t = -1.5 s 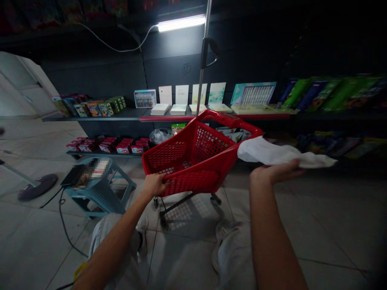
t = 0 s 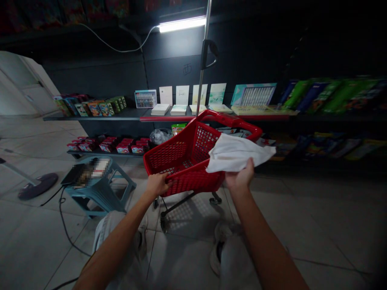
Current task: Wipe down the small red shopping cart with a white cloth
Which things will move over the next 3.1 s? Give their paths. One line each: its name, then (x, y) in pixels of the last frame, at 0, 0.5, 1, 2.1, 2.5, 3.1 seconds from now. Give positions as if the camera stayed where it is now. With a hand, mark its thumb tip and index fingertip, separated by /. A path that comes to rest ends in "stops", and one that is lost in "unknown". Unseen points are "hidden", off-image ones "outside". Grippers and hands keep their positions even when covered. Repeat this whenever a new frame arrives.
small red shopping cart: (195, 159) (197, 158) (195, 156) (188, 154) (189, 154) (192, 153)
white cloth: (237, 154) (237, 166) (198, 171) (239, 158) (215, 167) (182, 180)
left hand: (174, 181)/(167, 180) (174, 181)/(168, 179) (175, 180)/(168, 178) (172, 173)/(172, 174) (171, 173)/(171, 176) (174, 173)/(173, 177)
right hand: (250, 157)/(240, 149) (245, 163)/(238, 160) (197, 171)/(193, 170) (234, 158)/(232, 155) unknown

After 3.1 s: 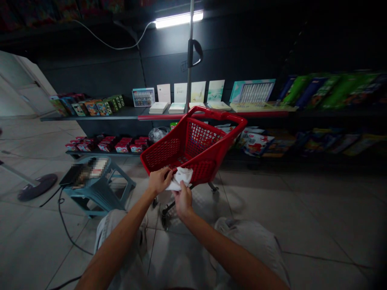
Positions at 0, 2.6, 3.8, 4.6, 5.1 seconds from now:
small red shopping cart: (190, 151) (187, 155) (186, 160) (183, 160) (179, 156)
white cloth: (181, 178) (227, 150) (190, 157) (217, 144) (212, 132)
left hand: (172, 172)/(172, 175) (159, 177)/(157, 181) (158, 169)/(156, 176) (163, 164)/(165, 158) (173, 162)/(173, 155)
right hand: (181, 181)/(178, 179) (215, 157)/(212, 156) (199, 166)/(195, 157) (222, 151)/(218, 155) (235, 119)/(230, 121)

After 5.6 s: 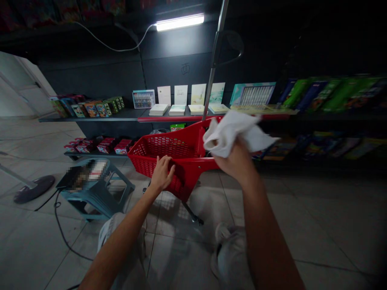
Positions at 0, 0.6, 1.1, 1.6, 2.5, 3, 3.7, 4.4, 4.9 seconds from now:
small red shopping cart: (183, 159) (176, 158) (178, 163) (178, 159) (177, 159) (179, 155) (180, 154) (175, 158) (171, 157)
white cloth: (236, 134) (184, 156) (218, 139) (274, 128) (186, 153) (148, 164) (175, 187) (214, 149) (211, 145)
left hand: (173, 166)/(174, 159) (184, 180)/(179, 161) (182, 180)/(172, 162) (170, 181)/(161, 165) (166, 180)/(157, 164) (162, 179)/(151, 163) (157, 176)/(150, 158) (152, 171)/(146, 153) (147, 177)/(137, 152)
right hand: (213, 148)/(212, 142) (186, 166)/(187, 164) (230, 132)/(216, 126) (249, 135)/(248, 125) unknown

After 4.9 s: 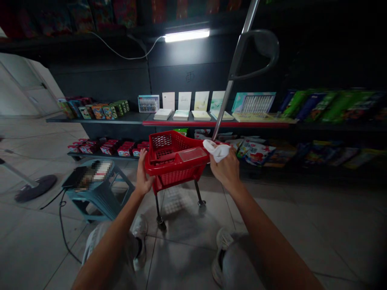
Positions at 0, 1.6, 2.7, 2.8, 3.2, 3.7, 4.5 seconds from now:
small red shopping cart: (178, 160) (161, 161) (165, 157) (165, 159) (172, 153) (172, 159) (169, 161)
white cloth: (216, 150) (203, 156) (182, 113) (175, 131) (166, 158) (192, 158) (211, 157)
left hand: (156, 177)/(146, 154) (154, 164)/(151, 152) (159, 166)/(162, 165) (154, 163)/(158, 163) (142, 161)/(148, 158) (129, 157)/(133, 152) (128, 158)/(110, 156)
right hand: (211, 153)/(210, 147) (214, 152)/(203, 148) (182, 103)/(170, 98) unknown

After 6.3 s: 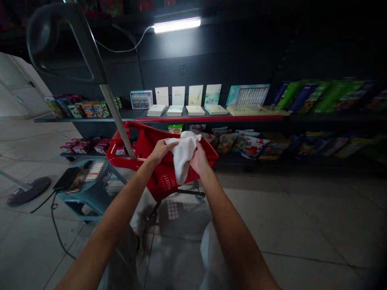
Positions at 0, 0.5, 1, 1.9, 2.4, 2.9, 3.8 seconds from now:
white cloth: (184, 153) (184, 157) (186, 155) (192, 150) (185, 154) (190, 158) (173, 161)
right hand: (194, 140)/(191, 139) (187, 149)/(186, 146) (194, 147)/(195, 144) (203, 139)/(202, 140) (202, 141)/(203, 140) (202, 141)/(204, 136) (184, 154)/(183, 146)

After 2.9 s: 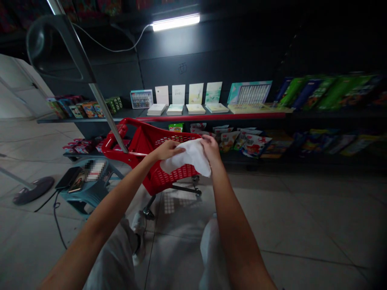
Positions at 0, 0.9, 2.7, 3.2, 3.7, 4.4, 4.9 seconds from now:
small red shopping cart: (158, 158) (158, 158) (166, 155) (167, 154) stops
white cloth: (189, 156) (172, 160) (208, 151) (165, 154) (154, 158) (153, 164) (163, 165)
left hand: (186, 151)/(180, 156) (180, 142)/(176, 147) (137, 162)/(129, 158) (148, 164)/(140, 158) (137, 162)/(142, 158) (149, 165)/(144, 159) (140, 163)/(138, 159)
right hand: (201, 139)/(203, 135) (182, 152)/(181, 145) (208, 159)/(205, 148) (164, 164)/(158, 152) (154, 171)/(147, 159) (154, 179)/(144, 170) (164, 177)/(155, 170)

